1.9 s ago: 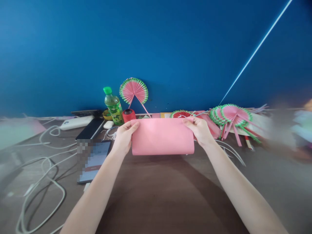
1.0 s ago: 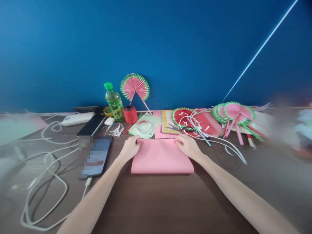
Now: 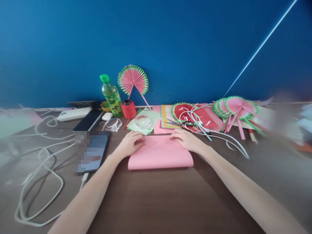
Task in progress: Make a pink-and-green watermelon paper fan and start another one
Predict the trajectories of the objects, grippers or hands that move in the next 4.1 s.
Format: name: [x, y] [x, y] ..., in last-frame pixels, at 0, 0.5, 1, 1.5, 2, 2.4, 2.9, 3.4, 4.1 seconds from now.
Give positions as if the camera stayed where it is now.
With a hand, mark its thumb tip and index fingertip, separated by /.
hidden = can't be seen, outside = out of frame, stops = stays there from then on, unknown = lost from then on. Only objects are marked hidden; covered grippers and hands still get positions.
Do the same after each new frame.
left hand: [143, 142]/[144, 143] [145, 145]/[144, 143] [155, 185]/[158, 169] [159, 187]/[160, 165] [145, 190]/[150, 168] [130, 189]/[140, 180] [141, 143]/[146, 141] [148, 134]/[152, 128] [157, 134]/[160, 129]
right hand: [175, 138]/[169, 141] [161, 178]/[153, 166] [162, 182]/[154, 166] [165, 182]/[156, 166] [178, 185]/[168, 169] [193, 181]/[183, 176] [179, 136]/[175, 135] [170, 132]/[165, 127] [171, 132]/[167, 126]

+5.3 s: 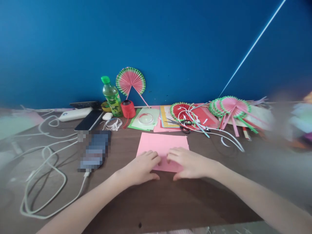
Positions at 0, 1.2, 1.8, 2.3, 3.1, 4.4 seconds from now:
pink paper sheet: [163, 150] [157, 134] [157, 133] [157, 133] [157, 133] [158, 136]
left hand: [159, 174]/[158, 165] [157, 158]/[157, 146] [156, 160]/[157, 148] [157, 160]/[157, 147] [157, 160]/[158, 149] [141, 149]/[141, 147]
right hand: [174, 175]/[170, 164] [165, 153]/[156, 147] [164, 153]/[157, 149] [177, 151]/[169, 148] [162, 152]/[154, 145] [163, 150]/[156, 150]

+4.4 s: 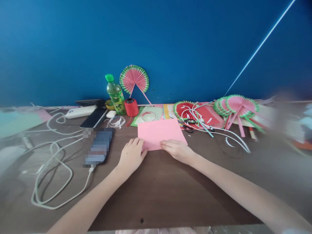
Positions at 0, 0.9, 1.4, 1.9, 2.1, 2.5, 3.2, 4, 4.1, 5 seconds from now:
pink paper sheet: [161, 134] [159, 133] [159, 123] [166, 137] [167, 139] [160, 168] [165, 166] [166, 167] stops
left hand: [144, 147]/[143, 144] [142, 139]/[138, 128] [133, 126]/[132, 107] [144, 115]/[140, 105] [146, 116]/[142, 105] [144, 138]/[138, 142] [153, 140]/[159, 136] [156, 144]/[162, 136] stops
right hand: [165, 149]/[158, 149] [166, 119]/[164, 121] [175, 118]/[175, 120] unknown

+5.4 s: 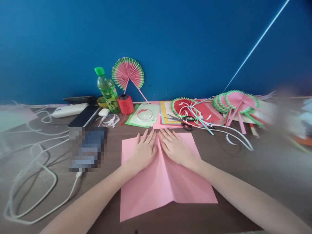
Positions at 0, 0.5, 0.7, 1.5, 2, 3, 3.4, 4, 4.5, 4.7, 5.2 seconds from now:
right hand: [163, 143]/[158, 134] [163, 145]/[159, 134] [164, 145]/[159, 134] [164, 146]/[161, 135] [164, 148]/[160, 136] [166, 147]/[162, 135] [165, 148]/[164, 134] [166, 148]/[165, 133] [166, 149]/[163, 137] [164, 153]/[164, 136] [164, 153]/[164, 136]

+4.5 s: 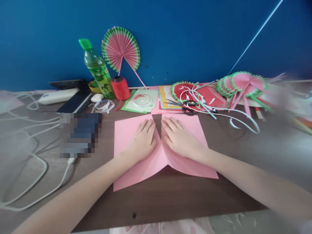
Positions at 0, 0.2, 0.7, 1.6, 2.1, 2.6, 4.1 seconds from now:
pink paper sheet: [163, 149] [163, 148] [159, 153] [143, 152] [133, 151] [140, 151] [155, 142]
pink paper half sheet: hidden hidden hidden [193, 146] [200, 150] [201, 87] [193, 88]
left hand: [153, 136]/[155, 124] [157, 140]/[155, 124] [155, 143]/[152, 125] unknown
right hand: [164, 133]/[161, 121] [162, 137]/[162, 121] [162, 137]/[161, 121] [166, 140]/[164, 122] [174, 127]/[163, 118] [180, 81]/[172, 81] [172, 102]/[162, 100]

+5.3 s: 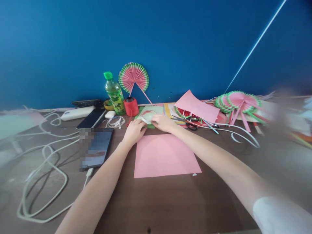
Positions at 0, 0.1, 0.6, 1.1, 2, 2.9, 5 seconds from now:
bright green paper sheets: [147, 123] [148, 122] [142, 120] [141, 116] [149, 107] [146, 110] [165, 116]
black-handled scissors: [188, 122] [188, 122] [188, 122] [188, 122] [186, 120] [179, 121] [178, 110]
left hand: [146, 128]/[147, 127] [144, 127]/[147, 124] [144, 128]/[147, 118] [141, 124]/[144, 117] [138, 113]/[138, 108] [138, 119]/[137, 111] [149, 116]/[153, 111]
right hand: [152, 122]/[152, 125] [152, 119]/[151, 122] [146, 129]/[144, 128] [144, 119]/[142, 121] [192, 126]/[187, 119] [184, 127]/[182, 119] [171, 116]/[172, 111]

